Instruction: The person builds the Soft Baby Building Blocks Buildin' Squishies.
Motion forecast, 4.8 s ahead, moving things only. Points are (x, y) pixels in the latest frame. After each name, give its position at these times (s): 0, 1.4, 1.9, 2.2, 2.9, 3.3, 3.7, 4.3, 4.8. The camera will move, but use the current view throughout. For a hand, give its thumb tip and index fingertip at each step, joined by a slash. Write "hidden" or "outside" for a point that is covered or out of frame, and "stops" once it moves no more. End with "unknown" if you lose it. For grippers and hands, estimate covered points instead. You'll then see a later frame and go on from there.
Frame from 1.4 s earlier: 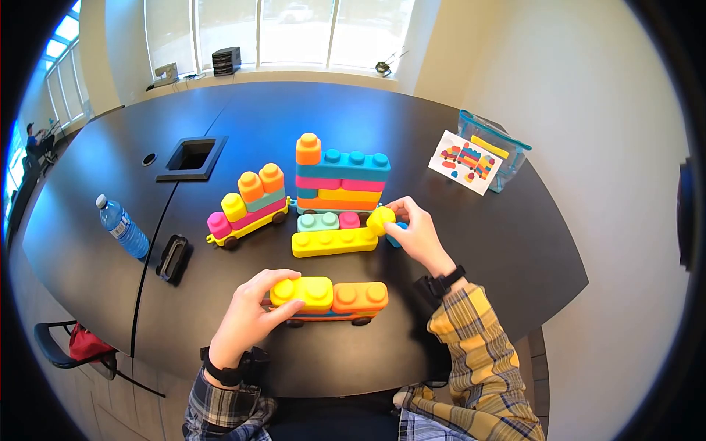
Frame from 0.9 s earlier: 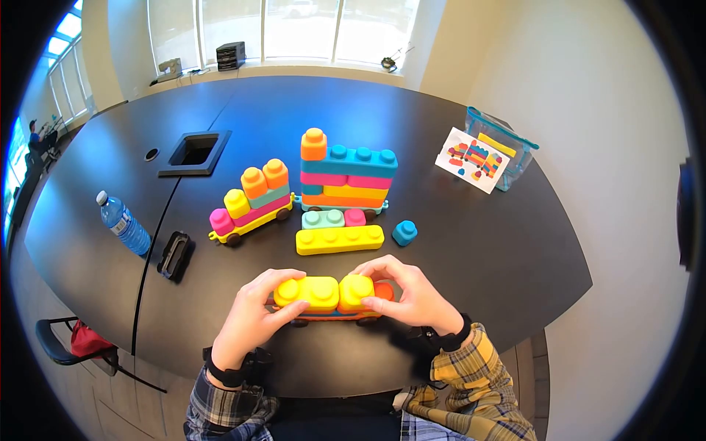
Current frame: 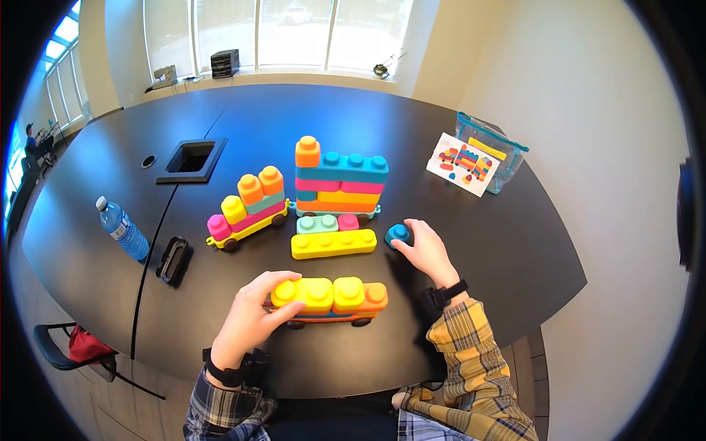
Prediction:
yellow one-stud block: (349, 292) (341, 278) (348, 288) (348, 292) (344, 304) (341, 304) (337, 305) (341, 303) (344, 303)
blue one-stud block: (397, 235) (369, 269) (377, 284) (378, 290) (373, 304) (370, 305) (365, 305) (368, 300) (373, 301)
long yellow four-stud block: (333, 243) (333, 243) (333, 243) (343, 243) (334, 280) (331, 280) (325, 283) (326, 282) (331, 282)
left hand: (300, 303)/(298, 274) (300, 301)/(296, 272) (300, 302)/(298, 270) (298, 305)/(299, 271) (275, 285)/(279, 252) (275, 283)/(274, 254) (270, 288)/(271, 260) (275, 293)/(274, 267) (276, 294)/(275, 265)
right hand: (393, 239)/(403, 221) (377, 263)/(369, 233) (366, 243)/(368, 226) (375, 239)/(379, 228) (385, 283)/(386, 258) (379, 289)/(380, 263) (373, 297)/(373, 268) (372, 288)/(369, 262) (374, 287)/(371, 262)

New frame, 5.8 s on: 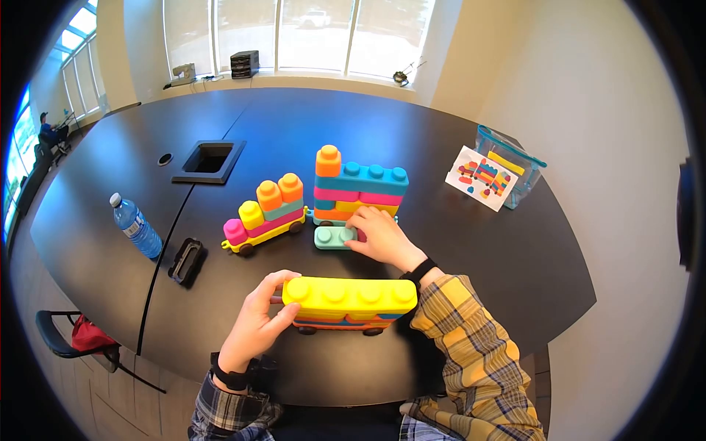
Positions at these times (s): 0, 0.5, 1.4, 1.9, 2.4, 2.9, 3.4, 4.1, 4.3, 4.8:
orange toy wagon with stacked blocks: (344, 321) (344, 321) (344, 322) (344, 321) (343, 321) (344, 320) (417, 276) (433, 256) stops
yellow one-stud block: (362, 316) (362, 317) (361, 317) (361, 316) (362, 317) (361, 317) (428, 277) (443, 254) stops
blue one-stud block: (388, 316) (388, 316) (389, 316) (388, 317) (390, 316) (389, 316) (450, 289) (459, 270) stops
long yellow four-stud block: (350, 295) (344, 302) (347, 307) (347, 307) (346, 309) (347, 309) (426, 262) (442, 240) stops
mint two-stud block: (335, 237) (353, 279) (354, 288) (353, 289) (353, 289) (354, 288) (442, 245) (454, 222) stops
pink one-stud block: (362, 235) (362, 235) (367, 241) (374, 229) (407, 289) (407, 289) (478, 270) (482, 249) stops
left hand: (297, 304)/(296, 273) (299, 303)/(294, 272) (298, 303)/(294, 272) (298, 302)/(294, 272) (297, 304)/(293, 273) (299, 315)/(289, 279) (390, 264)/(392, 217) (415, 245)/(406, 201) (365, 266)/(366, 241) (128, 317)/(140, 328)
right hand: (348, 239)/(351, 226) (374, 278)/(374, 256) (371, 232)/(368, 221) (373, 226)/(379, 216) (399, 295)/(402, 269) (377, 326)/(379, 288) (435, 290)/(445, 270) (441, 276)/(458, 257) (469, 282)/(489, 263) (573, 329)/(563, 329)

